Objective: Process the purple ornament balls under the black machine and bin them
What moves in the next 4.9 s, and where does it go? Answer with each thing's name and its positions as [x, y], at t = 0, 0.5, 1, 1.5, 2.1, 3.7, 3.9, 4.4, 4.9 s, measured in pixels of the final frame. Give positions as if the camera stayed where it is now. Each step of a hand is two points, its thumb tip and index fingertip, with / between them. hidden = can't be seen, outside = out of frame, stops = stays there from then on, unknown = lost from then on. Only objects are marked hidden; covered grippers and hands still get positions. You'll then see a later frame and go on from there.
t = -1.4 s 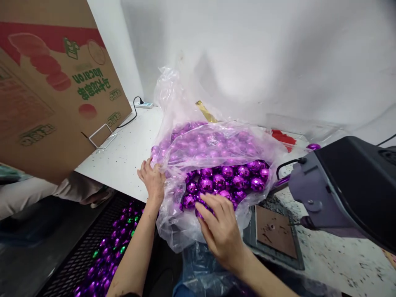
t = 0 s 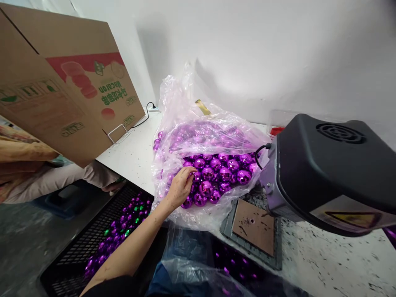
purple ornament ball: hidden [207, 192] [234, 235] [243, 239] [221, 214] [236, 212] [240, 210] [236, 205] [238, 205]
left hand: [192, 174]/[199, 172] [212, 197]/[211, 180] [232, 223]/[236, 236] [250, 246]/[244, 230] [222, 213]/[227, 205] [237, 206]/[239, 203] [237, 201]/[241, 204] [236, 199]/[238, 194] [242, 206]/[241, 195]

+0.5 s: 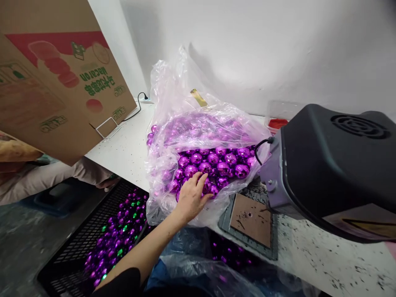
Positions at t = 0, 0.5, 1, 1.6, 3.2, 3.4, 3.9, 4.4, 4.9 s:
purple ornament ball: [204, 187] [233, 232] [242, 235] [219, 211] [234, 208] [238, 206] [234, 200] [236, 200] [241, 205]
left hand: [210, 192]/[208, 175] [232, 221]/[235, 232] [249, 243]/[243, 225] [221, 210]/[225, 201] [236, 202]/[237, 198] [236, 197]/[239, 199] [235, 195]/[236, 189] [241, 202]/[239, 190] [246, 207]/[242, 194]

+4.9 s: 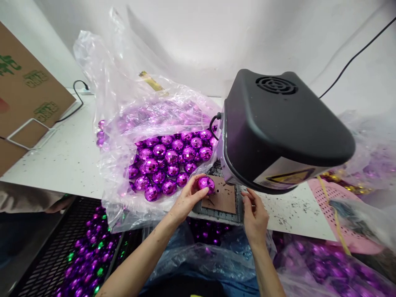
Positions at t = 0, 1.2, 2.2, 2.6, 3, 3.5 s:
purple ornament ball: [206, 186] [220, 191] stops
machine lever with red handle: [337, 135] [337, 135] hidden hidden [333, 214] [304, 228]
left hand: [210, 188]/[207, 176] [223, 198]/[221, 182] [226, 195]/[223, 178] [226, 195]/[224, 180] stops
right hand: [246, 196]/[245, 190] [245, 197]/[242, 194] [319, 100]/[316, 139] [316, 122]/[329, 155] [302, 196]/[299, 188] [283, 204]/[280, 197]

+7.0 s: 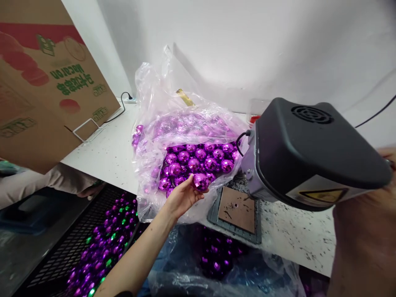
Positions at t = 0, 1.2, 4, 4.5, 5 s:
purple ornament ball: [200, 181] [240, 204] [227, 255] hidden hidden
purple ornament ball: hidden [189, 191] [189, 191] [192, 188] [211, 197]
machine lever with red handle: [390, 160] [388, 170] hidden hidden [394, 166]
left hand: [195, 173]/[203, 177] [245, 212]/[243, 196] [225, 273]/[236, 244] [190, 192]/[201, 184] [213, 194]/[214, 187]
right hand: [354, 156]/[345, 160] [356, 148]/[345, 162] unknown

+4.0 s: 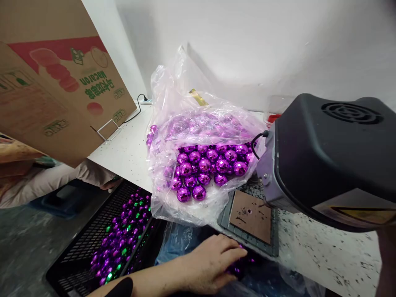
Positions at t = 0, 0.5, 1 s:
purple ornament ball: [199, 193] [202, 189] [221, 201]
left hand: [235, 282]/[248, 252] [200, 193]/[211, 186] [223, 197]/[225, 189]

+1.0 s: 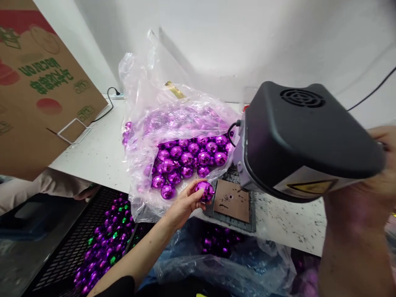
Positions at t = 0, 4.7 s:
left hand: [205, 189]/[207, 181] [211, 174]/[213, 175]

